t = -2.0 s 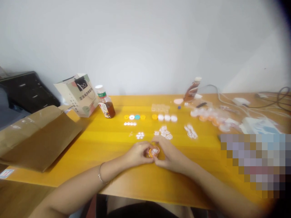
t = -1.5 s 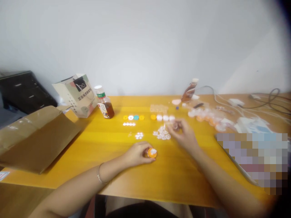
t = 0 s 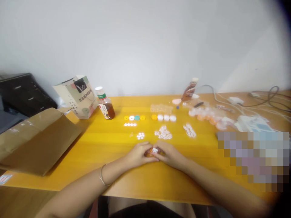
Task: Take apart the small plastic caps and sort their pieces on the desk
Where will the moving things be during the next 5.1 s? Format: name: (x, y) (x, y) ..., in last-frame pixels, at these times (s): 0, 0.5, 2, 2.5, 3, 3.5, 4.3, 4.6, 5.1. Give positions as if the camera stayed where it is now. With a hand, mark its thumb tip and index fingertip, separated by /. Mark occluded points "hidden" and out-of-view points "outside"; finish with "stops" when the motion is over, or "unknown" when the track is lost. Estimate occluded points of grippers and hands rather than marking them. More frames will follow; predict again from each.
orange plastic cap: (154, 153) (154, 153) (155, 160) stops
white plastic valve stem: (155, 150) (167, 143) (153, 139) (154, 142) (153, 140) (149, 137) (140, 129) (148, 135) (152, 142)
small white plastic ring: hidden hidden hidden hidden (156, 140) (154, 138) (167, 128) hidden hidden
left hand: (158, 160)/(154, 155) (158, 158)/(156, 153) (151, 143)/(154, 136) (152, 145)/(155, 139) (150, 144)/(154, 137) (149, 140)/(150, 135) (144, 133)/(143, 130) (149, 139)/(149, 134) (153, 143)/(155, 135)
right hand: (153, 152)/(153, 152) (162, 143)/(161, 144) (155, 140)/(152, 138) (154, 140)/(153, 143) (156, 138)/(155, 139) (157, 143)/(153, 140) (167, 129)/(167, 131) (162, 133)/(161, 134) (157, 137)/(155, 137)

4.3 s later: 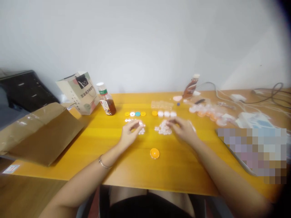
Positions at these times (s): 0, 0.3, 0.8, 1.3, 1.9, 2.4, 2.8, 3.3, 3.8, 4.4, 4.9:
white plastic valve stem: (140, 124) (148, 129) (152, 136) (153, 136) (152, 136) (152, 136) (153, 138) (148, 132) (150, 133) (151, 134) (188, 123)
small white plastic ring: hidden hidden hidden hidden (154, 136) (154, 136) (156, 138) (160, 127) hidden hidden hidden
left hand: (144, 127)/(143, 125) (149, 133)/(149, 129) (152, 137)/(155, 130) (152, 136)/(153, 141) (153, 134)/(153, 140) (153, 135)/(152, 140) (153, 136)/(152, 142) (149, 132)/(149, 136) (151, 133)/(150, 137) (152, 134)/(151, 138) (153, 141)/(155, 140)
right hand: (167, 124)/(166, 126) (162, 128)/(161, 129) (157, 132)/(155, 131) (155, 134)/(154, 138) (156, 132)/(156, 136) (156, 134)/(157, 141) (157, 135)/(163, 142) (161, 126)/(164, 130) (158, 128)/(160, 128) (154, 136)/(152, 135) (187, 122)/(188, 123)

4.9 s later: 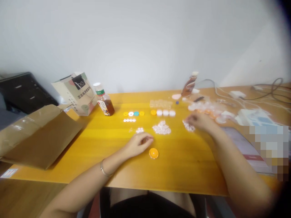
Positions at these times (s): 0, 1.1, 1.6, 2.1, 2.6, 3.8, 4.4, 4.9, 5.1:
orange plastic cap: (154, 153) (156, 149) (158, 143) (164, 112) (154, 111) stops
tiny white plastic plug: hidden hidden hidden hidden hidden (152, 149) (152, 147) (140, 132) (140, 132)
left hand: (152, 141)/(154, 139) (155, 157)/(154, 143) (154, 156)/(155, 143) (154, 156)/(155, 143) (153, 156)/(156, 143) (154, 153)/(158, 151) (152, 147)/(154, 148) (140, 132)/(142, 133) (141, 133)/(144, 133)
right hand: (186, 120)/(187, 121) (155, 158)/(156, 150) (158, 146)/(157, 143) (163, 114)/(163, 109) (154, 113)/(153, 110) (156, 153)/(156, 147) (157, 151)/(157, 147) stops

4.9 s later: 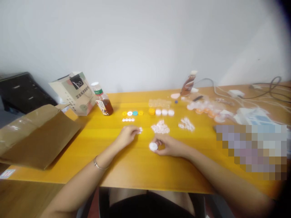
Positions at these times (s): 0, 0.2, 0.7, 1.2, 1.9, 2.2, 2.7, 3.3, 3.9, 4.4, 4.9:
left hand: (138, 131)/(141, 132) (140, 132)/(142, 133) (140, 130)/(142, 130) (153, 148)/(155, 146) (155, 146)/(156, 147) (153, 147)/(154, 147) (154, 145)/(153, 144) (135, 127)/(135, 128) (142, 131)/(143, 131) (150, 146)/(150, 144) (150, 145)/(149, 145)

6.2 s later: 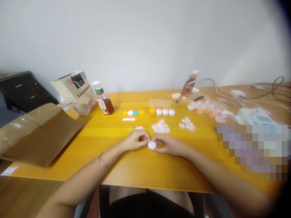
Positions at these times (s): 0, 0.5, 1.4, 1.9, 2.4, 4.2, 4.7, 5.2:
white plastic disc: (152, 145) (152, 145) (151, 145) (152, 145) (139, 124) (125, 112) stops
small white plastic wheel: hidden hidden hidden hidden (152, 146) (152, 146) (147, 136) (142, 126)
left hand: (149, 141)/(148, 141) (126, 127)/(127, 128) (136, 128)/(135, 129) (152, 150)/(150, 144) (137, 127)/(137, 124) (126, 115)/(126, 111) (153, 148)/(154, 146) (141, 128)/(143, 127)
right hand: (155, 149)/(153, 145) (154, 149)/(153, 145) (155, 148)/(152, 145) (155, 149)/(152, 144) (155, 151)/(151, 140) (179, 115)/(178, 114) unknown

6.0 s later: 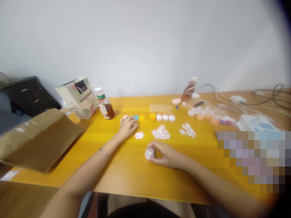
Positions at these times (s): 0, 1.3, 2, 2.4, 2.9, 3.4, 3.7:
left hand: (137, 124)/(138, 122) (153, 161)/(149, 151) (153, 160)/(153, 152) stops
right hand: (152, 158)/(149, 152) (151, 157)/(153, 147) (154, 152)/(150, 142) (154, 154)/(148, 144) stops

